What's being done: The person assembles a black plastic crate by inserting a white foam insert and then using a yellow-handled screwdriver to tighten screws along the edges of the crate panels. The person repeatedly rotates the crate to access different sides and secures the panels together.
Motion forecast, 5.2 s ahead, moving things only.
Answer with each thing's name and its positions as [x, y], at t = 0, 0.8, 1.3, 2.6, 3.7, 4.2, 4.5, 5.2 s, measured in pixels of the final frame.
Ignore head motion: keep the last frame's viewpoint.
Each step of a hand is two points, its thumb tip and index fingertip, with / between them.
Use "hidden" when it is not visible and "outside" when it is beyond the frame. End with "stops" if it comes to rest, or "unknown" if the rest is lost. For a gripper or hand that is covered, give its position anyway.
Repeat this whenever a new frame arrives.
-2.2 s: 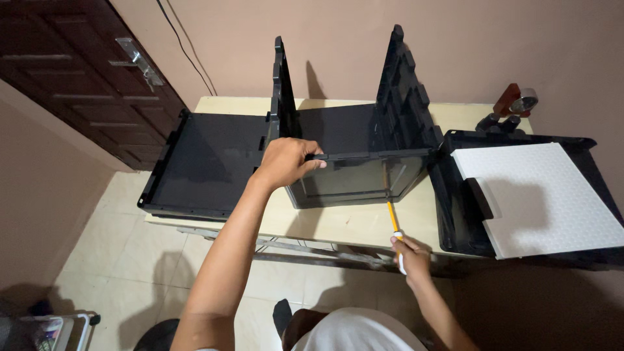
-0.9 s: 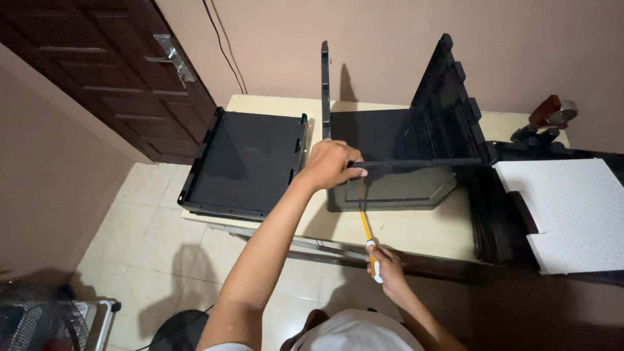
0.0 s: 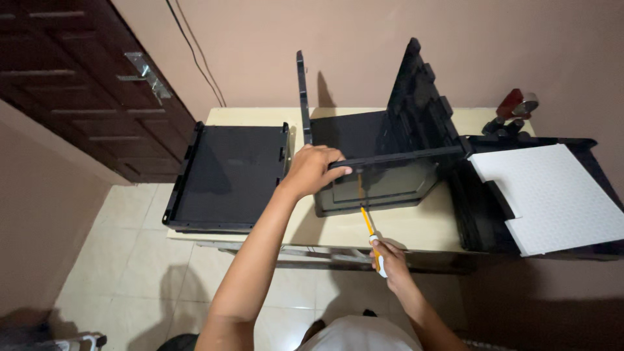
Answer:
yellow and white screwdriver: [373, 238] [380, 235] [395, 246] [397, 262] [396, 266] [479, 187] [482, 134] [449, 148]
black plastic crate panel: [382, 183] [389, 175] [347, 128] [232, 178] [225, 183] stops
black plastic crate frame: [361, 132] [362, 160] [362, 160] [362, 160] [362, 160] [362, 160] [361, 155] [360, 166]
left hand: [350, 171]/[339, 164] [349, 155]/[337, 150] [249, 141]/[256, 143] [185, 192]/[192, 196] [208, 182]/[190, 183] [300, 171]/[276, 153] [321, 164]/[295, 143] [295, 153]/[285, 137]
right hand: [375, 242]/[370, 244] [382, 242]/[377, 244] [398, 256]/[393, 260] [395, 264]/[390, 267] [397, 268]/[387, 270] [463, 196]/[467, 192] [458, 149]/[470, 149] [430, 175]/[443, 174]

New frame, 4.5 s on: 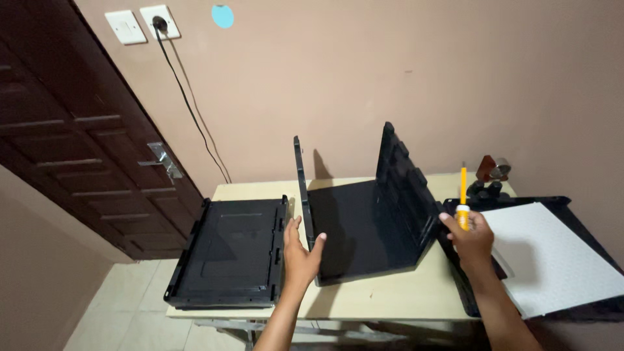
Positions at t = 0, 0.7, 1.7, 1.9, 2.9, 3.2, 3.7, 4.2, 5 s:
yellow and white screwdriver: [463, 203] [436, 216] [406, 211] [381, 202] [261, 233] [253, 234] [335, 241] [452, 238] [447, 227]
black plastic crate frame: [359, 224] [359, 235] [361, 244] [359, 245] [362, 229] [359, 228] [357, 217] [354, 220] [355, 214]
left hand: [322, 235]/[298, 217] [298, 226]/[289, 212] [273, 238]/[278, 236] [269, 251]/[274, 245] [293, 275]/[260, 276] [341, 260]/[335, 259] [334, 241]/[338, 237] [328, 242]/[334, 238] [297, 240]/[287, 230]
right hand: [444, 217]/[456, 216] [423, 242]/[435, 240] [405, 237]/[419, 229] [386, 225]/[397, 212] [288, 246]/[288, 234] [277, 247]/[278, 234] [346, 262]/[349, 242] [465, 258]/[466, 241] [464, 234]/[460, 223]

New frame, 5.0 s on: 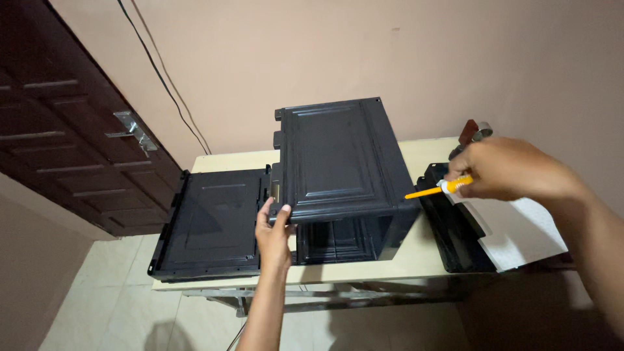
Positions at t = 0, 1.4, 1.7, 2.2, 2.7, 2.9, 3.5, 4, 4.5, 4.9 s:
yellow and white screwdriver: [441, 189] [446, 181] [445, 181] [439, 186] [432, 196] [425, 198] [423, 202] [425, 202] [421, 202] [404, 208]
black plastic crate frame: [343, 180] [345, 182] [342, 182] [339, 184] [336, 194] stops
left hand: [287, 208]/[276, 199] [369, 212]/[370, 215] [377, 209]/[377, 215] [378, 207]/[379, 213] [380, 218]/[375, 225] [381, 215]/[374, 225] [379, 212]/[379, 221] [378, 220]/[377, 227] [380, 220]/[379, 231] [384, 227]/[381, 234]
right hand: [458, 196]/[454, 184] [459, 184]/[453, 177] [461, 184]/[454, 176] [454, 189]/[449, 181] [447, 198]/[440, 188] [438, 201]/[433, 190] [439, 205]/[436, 191] [440, 201]/[434, 190] [434, 200]/[433, 191] [423, 193]/[416, 190]

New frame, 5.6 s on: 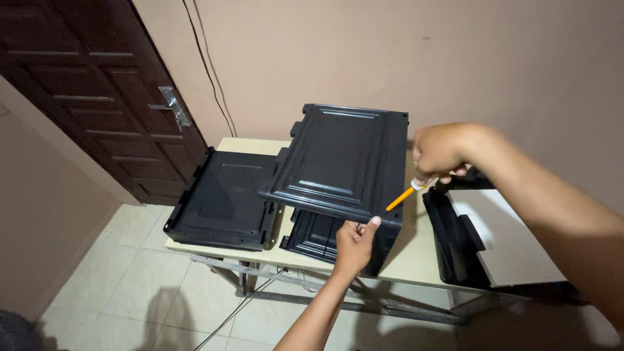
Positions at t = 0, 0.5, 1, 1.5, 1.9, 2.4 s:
yellow and white screwdriver: [411, 189] [393, 205] [416, 191] [410, 196] [406, 194] [418, 195]
left hand: [376, 218]/[369, 231] [378, 221]/[367, 238] [376, 220]/[378, 217] [378, 224]/[381, 222] [370, 226]/[357, 223] [363, 224]/[376, 201]
right hand: [419, 185]/[431, 183] [413, 191]/[408, 184] [424, 186]/[439, 188] [424, 193]/[423, 186] [419, 195]/[421, 187] [427, 195]/[440, 194]

